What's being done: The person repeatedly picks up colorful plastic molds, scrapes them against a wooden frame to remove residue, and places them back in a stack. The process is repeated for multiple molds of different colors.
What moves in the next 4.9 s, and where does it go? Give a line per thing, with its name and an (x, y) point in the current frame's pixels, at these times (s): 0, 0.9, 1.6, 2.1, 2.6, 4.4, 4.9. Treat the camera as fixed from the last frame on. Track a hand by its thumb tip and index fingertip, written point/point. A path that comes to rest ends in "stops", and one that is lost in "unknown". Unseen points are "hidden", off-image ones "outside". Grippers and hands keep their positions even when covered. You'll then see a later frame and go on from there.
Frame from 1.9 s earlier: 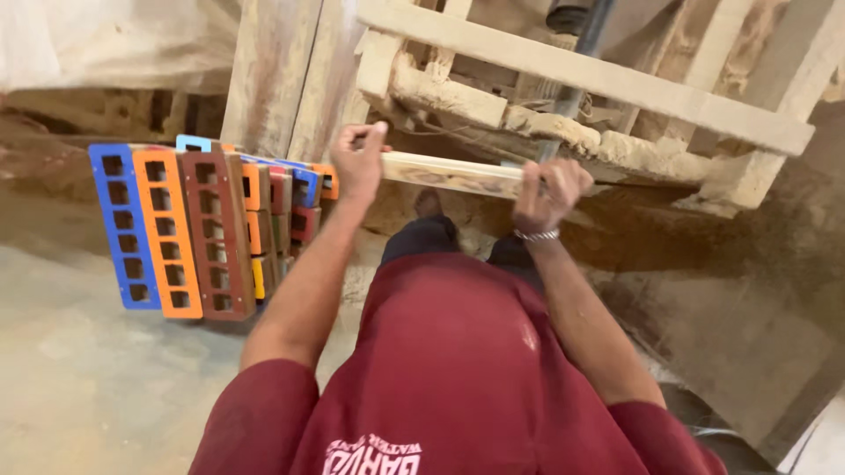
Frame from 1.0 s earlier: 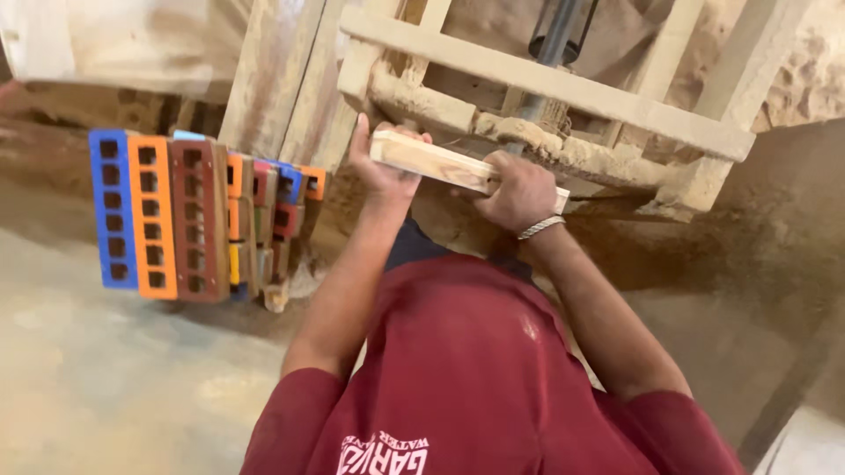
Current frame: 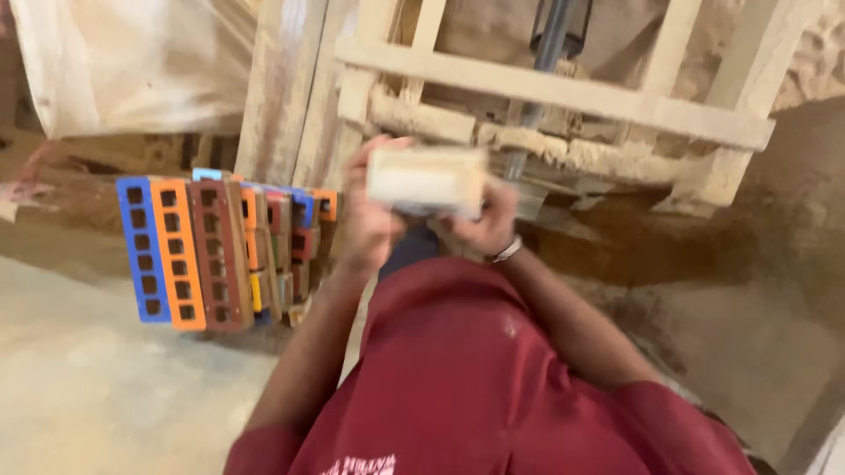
light blue-faced wooden mold with square holes: (426, 182) (552, 224) (482, 194) (462, 195) (427, 203) (819, 413) hidden
left hand: (408, 217)/(395, 160) (478, 213)/(490, 195) (407, 223)/(352, 149) (345, 139)/(387, 159) (309, 169)/(341, 188) (786, 366)/(778, 322) (639, 327)/(633, 324)
right hand: (444, 219)/(448, 192) (630, 219)/(631, 233) (601, 172)/(604, 196) (477, 232)/(521, 205) (450, 201)/(456, 185) (775, 446)/(827, 453) unknown

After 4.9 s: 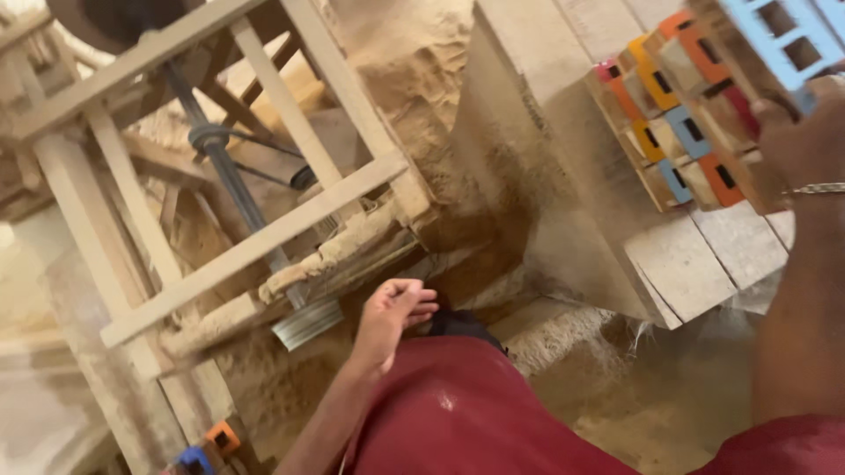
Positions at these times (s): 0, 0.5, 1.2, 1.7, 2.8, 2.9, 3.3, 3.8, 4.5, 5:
maroon-faced wooden mold with square holes: outside outside (214, 462) (336, 319) (340, 281) (331, 292) (296, 335) (277, 333) (255, 358) (277, 276)
left hand: (413, 291)/(420, 290) (248, 395)/(252, 398) (245, 457)/(231, 472) (338, 351)/(328, 332) (296, 279)/(304, 279) (289, 287)/(295, 289) (243, 351)/(249, 355) (199, 373)/(221, 359) (190, 393)/(210, 382) (295, 341)/(265, 312)

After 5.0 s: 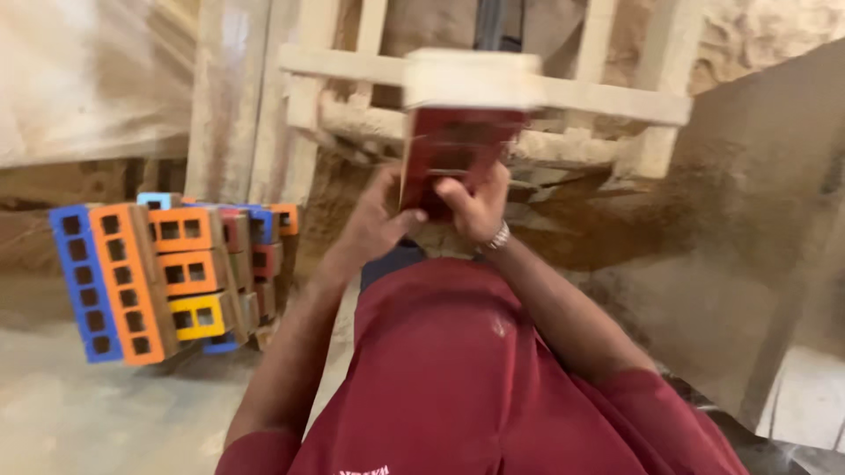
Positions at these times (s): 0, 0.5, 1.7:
maroon-faced wooden mold with square holes: (459, 132) (563, 211) (434, 188)
left hand: (424, 209)/(409, 154) (504, 222)/(508, 191) (297, 184)/(331, 135)
right hand: (445, 186)/(451, 156) (647, 196)/(649, 199) (550, 165)/(542, 177)

